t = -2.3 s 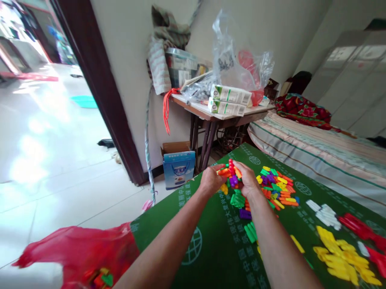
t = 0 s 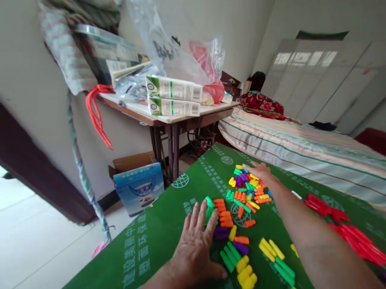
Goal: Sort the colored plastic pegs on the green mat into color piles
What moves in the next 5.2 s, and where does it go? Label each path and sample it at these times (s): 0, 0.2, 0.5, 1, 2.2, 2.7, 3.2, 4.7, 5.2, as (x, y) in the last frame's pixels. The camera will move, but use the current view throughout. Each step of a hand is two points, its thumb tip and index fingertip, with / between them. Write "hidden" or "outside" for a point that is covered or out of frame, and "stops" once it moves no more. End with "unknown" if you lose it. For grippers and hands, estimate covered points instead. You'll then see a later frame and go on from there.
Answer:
handful of mixed colored pegs: (244, 180) (241, 181) (237, 183) (228, 195) (230, 213) (234, 207) (236, 206) outside outside
left hand: (218, 282)/(214, 211) (221, 268)/(216, 207) (221, 243)/(218, 203) (212, 222)/(203, 199) (226, 248)/(217, 212) (231, 220)/(219, 200) unknown

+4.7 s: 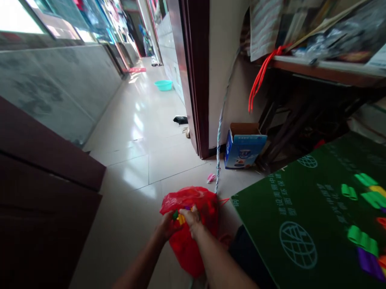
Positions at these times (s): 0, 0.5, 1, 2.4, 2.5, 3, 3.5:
handful of mixed colored pegs: (181, 216) (199, 211) hidden hidden hidden hidden hidden
right hand: (180, 214)/(187, 206) (179, 244)/(171, 231) outside outside outside outside outside

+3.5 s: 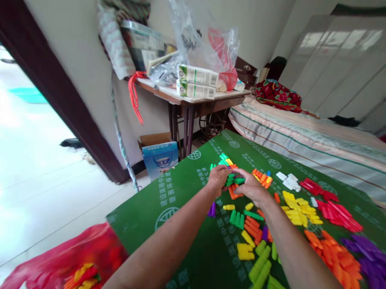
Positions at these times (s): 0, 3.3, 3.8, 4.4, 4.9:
red plastic bag: (69, 258) (29, 279) (102, 231) (102, 231) hidden
right hand: (235, 192)/(230, 171) outside (184, 282)/(183, 260) (273, 233)/(258, 197) (267, 226)/(253, 199)

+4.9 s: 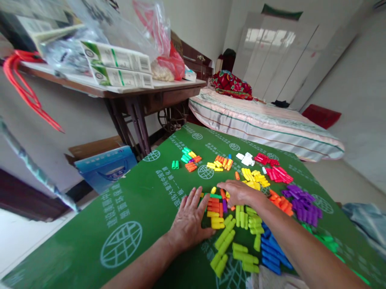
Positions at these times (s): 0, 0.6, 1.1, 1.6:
handful of orange, yellow and purple pegs: (216, 209) (216, 201) (217, 196) (217, 187)
left hand: (211, 234)/(208, 196) (216, 217)/(212, 183) (217, 208)/(215, 186) (212, 197)/(213, 185)
right hand: (230, 207)/(217, 187) (225, 210)/(215, 182) (223, 209)/(213, 187) (221, 203)/(213, 181)

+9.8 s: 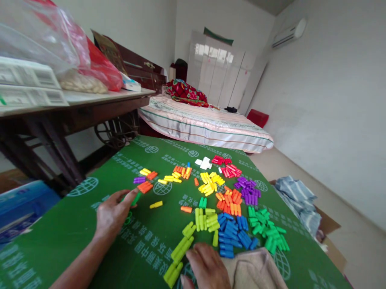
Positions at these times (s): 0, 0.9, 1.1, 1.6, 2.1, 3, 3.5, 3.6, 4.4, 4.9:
bunch of green pegs: (134, 201) (136, 210) (135, 211) (140, 213) (161, 209) (231, 214) (260, 222) (259, 223) (256, 224) (256, 224)
blue peg block: (223, 218) hidden hidden (207, 218) (204, 214) (211, 208) (210, 212) (210, 212) (211, 212) (223, 219)
lime green peg block: (200, 219) (200, 219) (200, 219) (200, 219) (200, 219) hidden hidden hidden (200, 216) (189, 219)
left hand: (137, 190)/(133, 193) (142, 194)/(138, 198) (143, 194)/(139, 198) (145, 195)/(143, 198) (168, 195)/(168, 202) (215, 206)/(215, 202) (203, 218)/(202, 210) (202, 218)/(201, 211) (200, 222)/(201, 212) (193, 225)/(191, 214)
right hand: (183, 271)/(186, 250) (193, 233)/(191, 217) (214, 231)/(203, 217) (209, 227)/(203, 219) (195, 226)/(196, 209) (238, 205)/(230, 202) (257, 223)/(257, 214) (256, 224)/(256, 215) (239, 221)/(240, 207) (221, 225)/(220, 222)

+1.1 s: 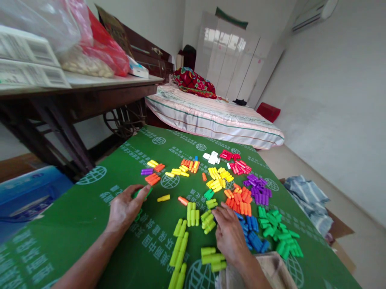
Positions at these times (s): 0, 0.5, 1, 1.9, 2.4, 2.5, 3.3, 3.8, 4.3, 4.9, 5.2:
bunch of green pegs: (142, 203) (146, 205) (169, 204) (244, 214) (270, 223) (269, 223) (267, 225) stops
blue peg block: hidden (216, 215) (215, 213) (223, 208) (220, 210) (220, 209) (221, 211) (235, 219) (277, 213) (263, 212) (263, 209)
lime green peg block: (193, 214) (193, 214) (193, 214) hidden hidden hidden (208, 212) (197, 215) (199, 207) stops
left hand: (150, 186)/(146, 189) (153, 188)/(149, 190) (176, 190)/(175, 196) (227, 205)/(225, 200) (211, 214)/(209, 206) (210, 214)/(209, 206) (208, 218)/(210, 208) (201, 222)/(200, 210) (202, 212)/(201, 201) (202, 211)/(199, 198) (201, 211)/(199, 197)
right hand: (222, 229)/(211, 213) (216, 223)/(211, 215) (203, 224)/(204, 205) (252, 206)/(242, 201) (268, 223)/(267, 214) (266, 224)/(266, 214) (250, 221)/(252, 207) (232, 224)/(229, 221) (274, 214)/(273, 211) (272, 216)/(272, 216) (265, 210)/(264, 210)

